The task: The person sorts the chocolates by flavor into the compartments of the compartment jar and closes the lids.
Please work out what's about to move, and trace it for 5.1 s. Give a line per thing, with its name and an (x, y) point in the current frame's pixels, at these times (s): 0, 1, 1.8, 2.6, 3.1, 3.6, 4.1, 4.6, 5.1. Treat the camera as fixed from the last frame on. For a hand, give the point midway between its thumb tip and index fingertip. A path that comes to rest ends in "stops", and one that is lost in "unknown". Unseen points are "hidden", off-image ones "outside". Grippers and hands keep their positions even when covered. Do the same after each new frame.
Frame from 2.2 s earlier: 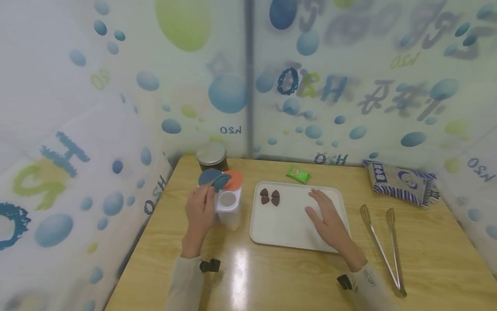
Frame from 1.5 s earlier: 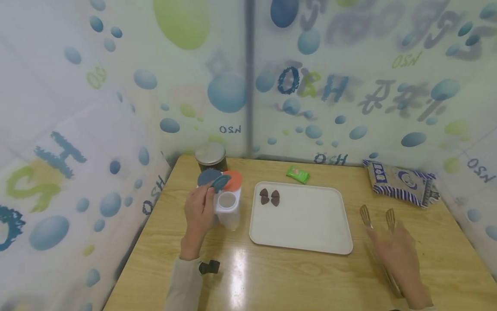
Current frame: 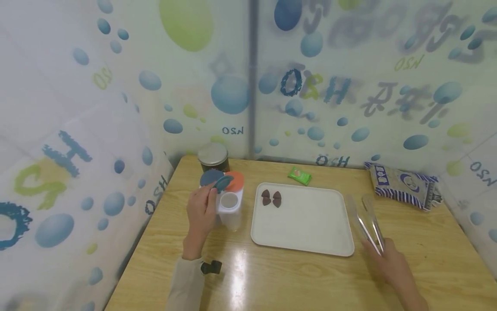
metal tongs: (371, 232) (303, 222) (295, 219) (292, 213) (266, 214) (251, 214) (261, 216) (289, 209) (296, 209)
brown chocolate piece: (277, 203) (277, 203) (277, 202) (273, 193) (244, 191) (229, 194) hidden hidden hidden
right hand: (368, 243) (308, 240) (296, 234) (294, 231) (272, 235) (260, 236) (268, 235) (289, 224) (296, 223)

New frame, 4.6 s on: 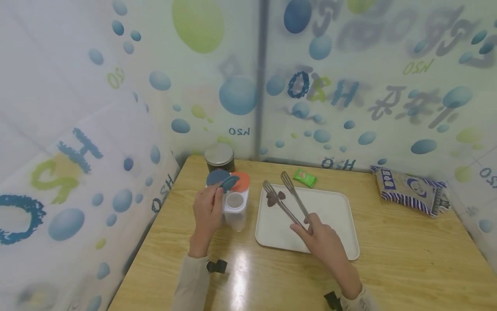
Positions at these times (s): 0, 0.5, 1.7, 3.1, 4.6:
metal tongs: (295, 210) (301, 210) (299, 213) (262, 214) (291, 217)
brown chocolate piece: (282, 195) (282, 195) (284, 194) (239, 194) hidden
right hand: (294, 226) (301, 225) (300, 227) (269, 238) (293, 236)

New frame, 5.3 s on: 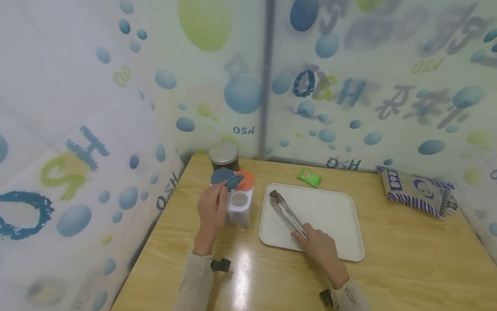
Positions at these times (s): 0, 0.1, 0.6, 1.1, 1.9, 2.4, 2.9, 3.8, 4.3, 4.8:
metal tongs: (291, 218) (291, 218) (295, 216) (292, 218) (292, 213) (274, 209) (265, 210) (293, 204) (290, 209) (289, 210)
brown chocolate piece: (275, 200) (275, 200) (270, 201) (271, 202) (274, 195) (254, 189) (243, 190) hidden hidden hidden
right hand: (295, 237) (295, 237) (298, 234) (295, 236) (295, 232) (283, 233) (275, 234) (290, 221) (292, 226) (292, 226)

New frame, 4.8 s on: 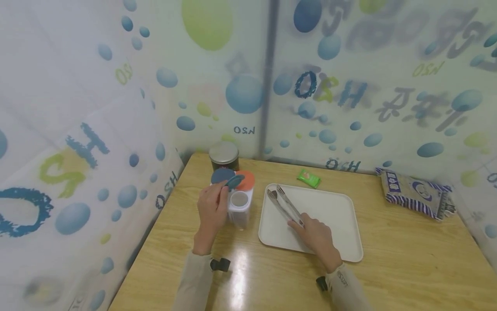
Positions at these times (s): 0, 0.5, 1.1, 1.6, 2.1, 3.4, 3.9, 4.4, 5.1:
metal tongs: (289, 210) (290, 212) (291, 216) (292, 210) (276, 209) (322, 222) (375, 232) (395, 248) (396, 248)
brown chocolate piece: (274, 194) (275, 194) (274, 198) (273, 190) (253, 185) hidden hidden hidden hidden
right hand: (291, 226) (293, 227) (294, 232) (295, 228) (283, 232) (323, 243) (373, 251) (391, 264) (390, 264)

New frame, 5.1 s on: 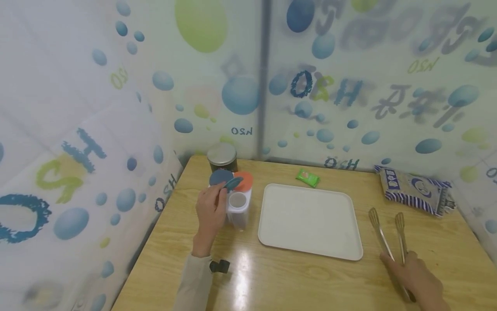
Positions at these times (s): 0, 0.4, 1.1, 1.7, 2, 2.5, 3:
teal jar lid: (234, 183) (235, 187) (240, 200) (239, 201) (239, 201) (240, 201) hidden
left hand: (221, 187) (224, 188) (227, 191) (230, 194) (231, 195) (229, 196) (258, 208)
right hand: (390, 262) (393, 240) (264, 208) (243, 191) (244, 192) (245, 196) (282, 220)

